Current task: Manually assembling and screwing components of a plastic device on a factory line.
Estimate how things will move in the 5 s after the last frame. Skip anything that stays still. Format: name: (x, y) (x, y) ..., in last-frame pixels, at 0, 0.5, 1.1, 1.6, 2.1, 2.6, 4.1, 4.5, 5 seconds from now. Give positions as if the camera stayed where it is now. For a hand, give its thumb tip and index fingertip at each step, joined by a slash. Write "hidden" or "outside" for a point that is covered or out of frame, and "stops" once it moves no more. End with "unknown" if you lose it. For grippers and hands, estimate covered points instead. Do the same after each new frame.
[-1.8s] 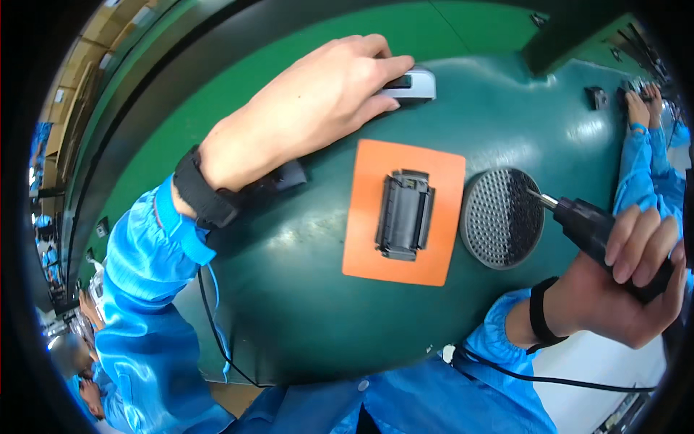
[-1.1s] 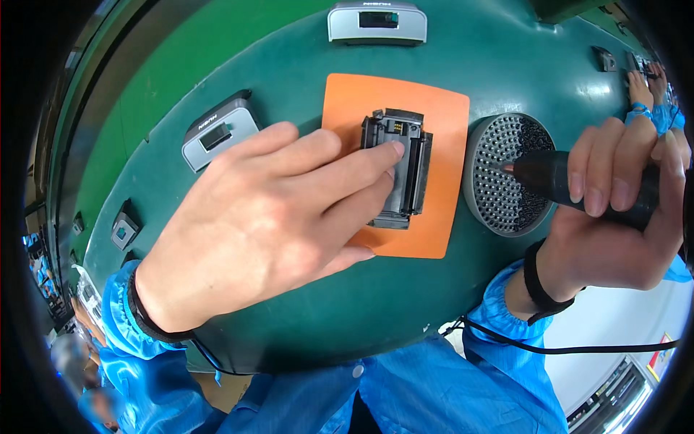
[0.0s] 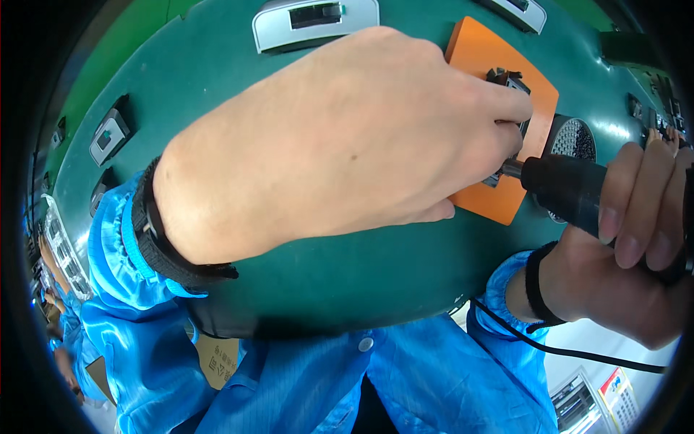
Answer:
black electric screwdriver: (596, 201) (601, 193) (601, 184) (630, 233) (629, 222) (633, 221) (595, 207) (577, 189) (646, 218)
black and silver plastic device housing: (505, 125) (508, 124) (509, 123) (502, 88) (503, 81) (503, 79) (495, 170) (478, 167) (485, 122)
left hand: (456, 216)/(500, 146) (453, 202)/(489, 142) (458, 199)/(480, 142) (464, 169)/(444, 146) (452, 159)/(428, 139) (459, 153)/(430, 140) (479, 176)/(465, 129) (482, 188)/(463, 128) (434, 135)/(425, 105)

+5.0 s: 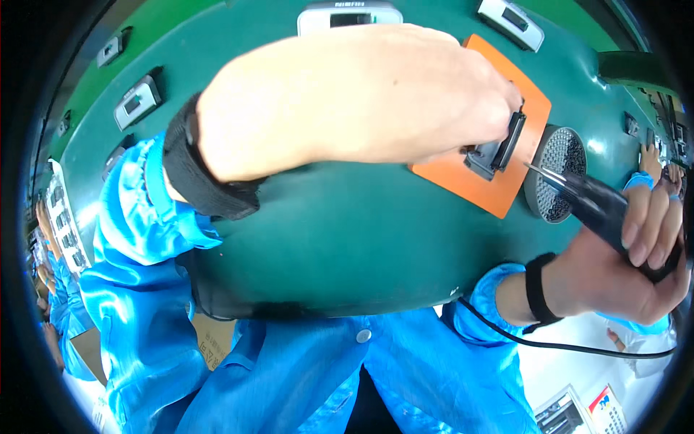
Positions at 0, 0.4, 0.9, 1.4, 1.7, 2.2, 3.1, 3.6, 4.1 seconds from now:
black electric screwdriver: (616, 220) (618, 255) (600, 269) (599, 291) (587, 266) (615, 249) (637, 273) (609, 236) (604, 217)
black and silver plastic device housing: (496, 141) (527, 219) (528, 223) (526, 216) (504, 192) outside outside outside hidden
black and silver plastic device housing: (112, 49) (112, 49) (112, 49) (112, 49) (112, 49) (112, 49) (515, 165) (520, 156) (506, 147)
left hand: (459, 146)/(455, 123) (580, 227)/(550, 223) (534, 287)/(523, 261) (507, 283)/(523, 233) (497, 256)/(512, 213) outside (412, 139)/(446, 119) (425, 143)/(428, 130) (413, 161)/(440, 138)
right hand: (683, 251)/(673, 243) (597, 240)/(584, 192) (579, 233)/(564, 220) (592, 267)/(575, 208) (569, 246)/(554, 163) (641, 229)/(639, 182) unknown

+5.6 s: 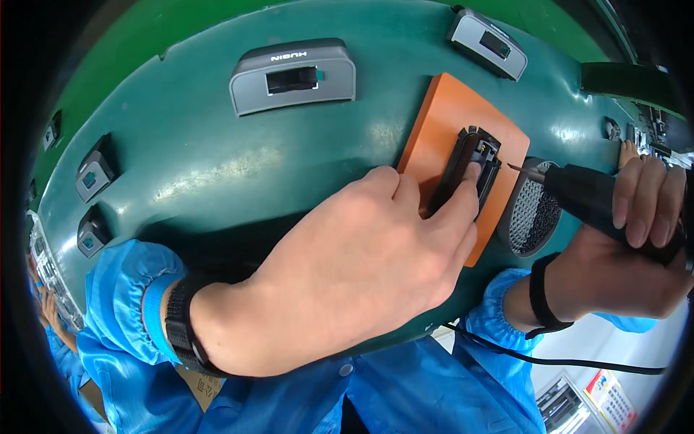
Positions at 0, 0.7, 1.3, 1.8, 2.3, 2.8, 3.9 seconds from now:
black electric screwdriver: (609, 206) (591, 182) (625, 257) (592, 234) (591, 228) (576, 264) (569, 276)
black and silver plastic device housing: (468, 171) (467, 168) (482, 183) (479, 182) (478, 188) (502, 186) (479, 175)
left hand: (400, 233)/(413, 218) (400, 233)/(411, 217) (378, 240)/(415, 210) (367, 254)/(415, 197) (359, 246)/(417, 196) (404, 233)/(456, 201) (417, 223)/(421, 213)

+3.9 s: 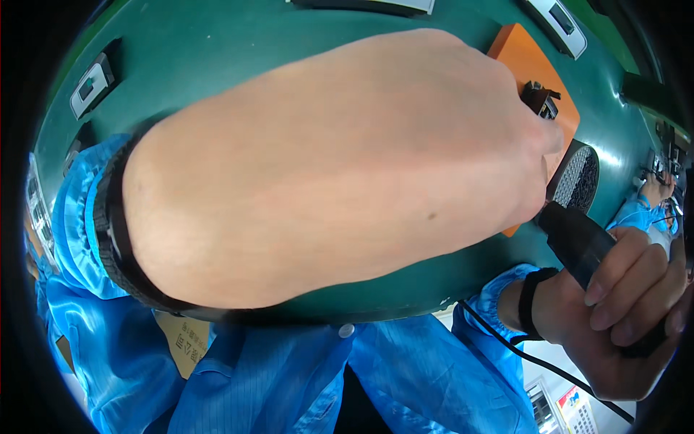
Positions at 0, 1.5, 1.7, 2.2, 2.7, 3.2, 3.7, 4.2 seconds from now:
black electric screwdriver: (599, 266) (588, 296) (594, 303) (597, 300) (605, 295) (605, 275) (604, 276) (634, 288)
black and silver plastic device housing: (540, 109) (540, 106) (541, 106) (536, 111) (536, 112) (541, 109) (545, 111) (518, 139)
left hand: (447, 172)/(452, 162) (449, 165)/(464, 157) (455, 165)/(459, 156) (447, 158)/(457, 145) (454, 171)/(458, 152) (458, 177)/(461, 162) (465, 176)/(472, 165) (398, 190)/(478, 152)

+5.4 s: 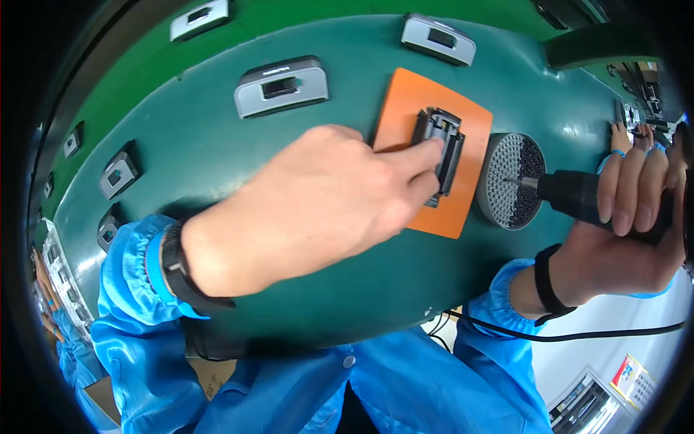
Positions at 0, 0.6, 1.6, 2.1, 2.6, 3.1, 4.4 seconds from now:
black electric screwdriver: (596, 199) (530, 142) (552, 252) (551, 250) (563, 249) (533, 172) (582, 225)
black and silver plastic device housing: (437, 152) (439, 152) (433, 149) (435, 148) (435, 150) (435, 151) (430, 165)
left hand: (365, 218)/(407, 173) (382, 199)/(414, 166) (415, 218)/(384, 202) (385, 206)/(376, 202) (380, 205)/(376, 202) (393, 220)/(393, 190) (356, 238)/(406, 179)
right hand: (683, 193)/(666, 191) (647, 147)/(624, 92) (634, 322)/(640, 278) (626, 329)/(639, 274) (645, 305)/(647, 268) (642, 173)/(615, 168) (651, 236)/(636, 235)

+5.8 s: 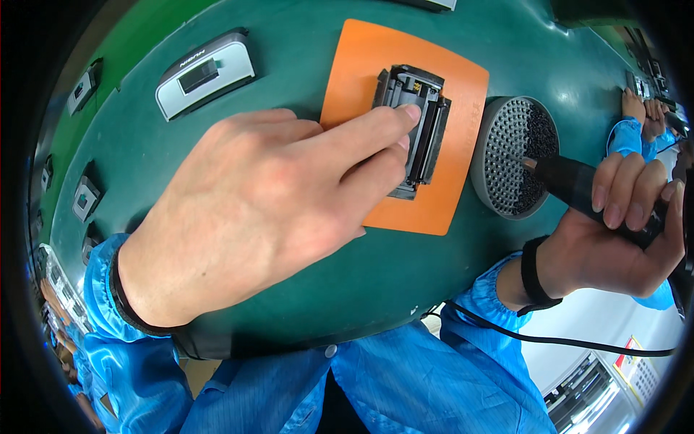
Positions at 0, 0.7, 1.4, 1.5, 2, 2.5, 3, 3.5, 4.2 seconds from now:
black electric screwdriver: (594, 193) (606, 218) (438, 227) (422, 230) hidden (587, 350) (444, 392) (443, 394) (487, 392)
black and silver plastic device housing: (410, 130) (393, 127) (371, 144) (365, 146) (321, 142) outside hidden hidden hidden
black and silver plastic device housing: (83, 87) (83, 87) (83, 87) (83, 87) (83, 87) (83, 87) (148, 29) (192, 4) (205, 13)
left hand: (346, 230)/(374, 149) (337, 204)/(378, 144) (345, 206)/(358, 157) (344, 205)/(358, 157) (363, 186)/(405, 128) (400, 134)/(414, 121) outside (161, 22)/outside (177, 31)/(179, 10)

